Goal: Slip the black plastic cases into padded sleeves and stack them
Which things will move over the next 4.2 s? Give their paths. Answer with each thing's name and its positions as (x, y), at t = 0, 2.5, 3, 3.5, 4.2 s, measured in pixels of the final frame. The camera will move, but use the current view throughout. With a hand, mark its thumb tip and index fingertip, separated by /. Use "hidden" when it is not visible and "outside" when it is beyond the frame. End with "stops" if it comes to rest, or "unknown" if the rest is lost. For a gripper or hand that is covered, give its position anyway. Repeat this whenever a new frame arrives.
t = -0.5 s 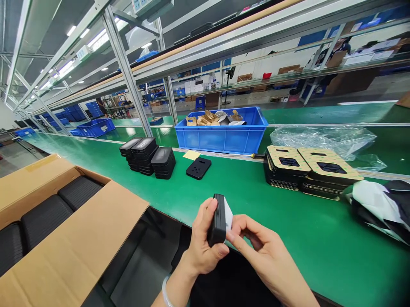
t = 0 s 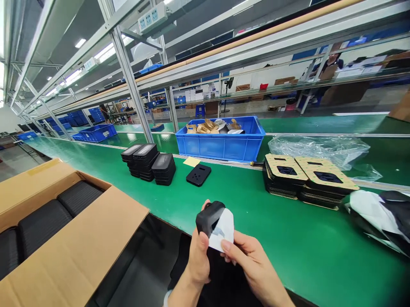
black plastic case: (209, 222) hidden (216, 241) (218, 243) (219, 244)
black and white protective film: (222, 230) hidden (219, 258) (221, 261) (222, 264)

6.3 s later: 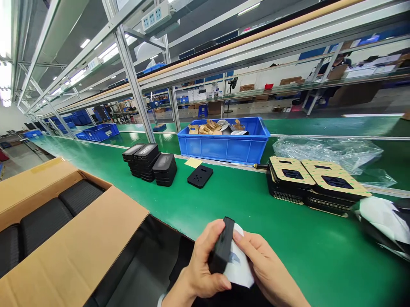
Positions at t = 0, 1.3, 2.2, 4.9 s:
black plastic case: (222, 247) (214, 253) (228, 256) hidden
black and white protective film: (238, 258) (234, 259) (232, 282) (239, 278)
right hand: (231, 232)/(226, 251) (242, 236)/(224, 221) (230, 295)/(254, 304) (241, 273)/(259, 296)

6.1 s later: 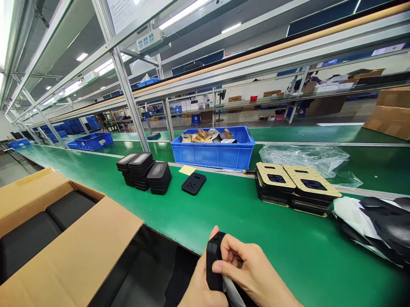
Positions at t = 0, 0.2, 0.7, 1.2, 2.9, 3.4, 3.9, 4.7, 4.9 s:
black plastic case: (215, 263) (217, 266) (217, 265) (205, 261) (190, 238) (172, 231) (204, 250) (203, 263) (201, 264)
black and white protective film: (231, 288) (228, 281) (234, 273) (225, 264) hidden (383, 240) (346, 221) stops
left hand: outside/(215, 232) outside/(215, 236) outside/(210, 238) (214, 305)/(206, 227) (187, 257)/(173, 202) (169, 239)/(166, 199) (202, 269)/(194, 212) (204, 295)/(186, 222) (203, 297)/(185, 220)
right hand: (211, 259)/(231, 269) (214, 257)/(238, 280) (240, 261)/(244, 291) (238, 265)/(236, 276) unknown

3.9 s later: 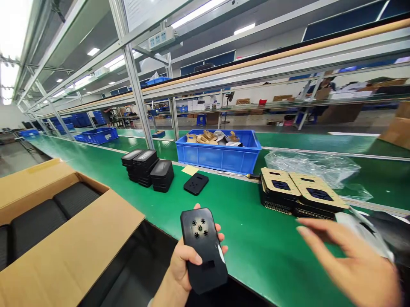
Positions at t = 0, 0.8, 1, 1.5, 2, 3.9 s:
black plastic case: (203, 249) (202, 261) (200, 262) (202, 256) (202, 252) (203, 263)
left hand: (200, 267)/(195, 212) (201, 291)/(187, 220) (200, 292)/(186, 218) (203, 297)/(190, 218) (200, 292)/(192, 214) (207, 300)/(205, 226)
right hand: (281, 235)/(279, 231) (220, 249)/(218, 251) (220, 246)/(217, 249) (218, 246)/(215, 246) (219, 250)/(216, 246) (223, 254)/(223, 254)

